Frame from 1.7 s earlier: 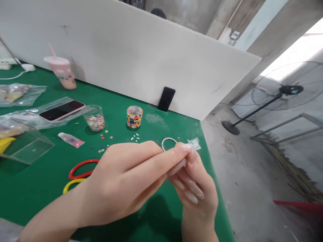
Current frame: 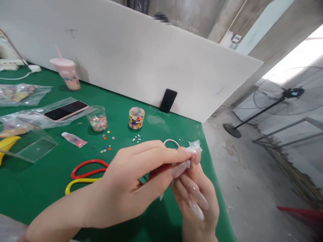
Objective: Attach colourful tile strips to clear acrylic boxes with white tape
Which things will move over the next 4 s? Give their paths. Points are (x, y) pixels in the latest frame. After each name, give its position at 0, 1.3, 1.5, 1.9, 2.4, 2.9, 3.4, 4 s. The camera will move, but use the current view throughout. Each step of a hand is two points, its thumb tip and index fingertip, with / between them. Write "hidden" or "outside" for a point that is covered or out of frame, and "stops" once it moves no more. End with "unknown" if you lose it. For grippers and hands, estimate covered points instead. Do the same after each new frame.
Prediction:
left hand: (176, 162)/(193, 163) (177, 163)/(189, 156) (175, 162)/(188, 156) (178, 163)/(190, 158) (172, 161)/(189, 158) (168, 161)/(189, 159) (171, 164)/(190, 159) (169, 161)/(189, 157)
right hand: (194, 147)/(178, 168) (197, 144)/(188, 168) (194, 143)/(184, 169) (197, 145)/(190, 169) (191, 144)/(180, 167) stops

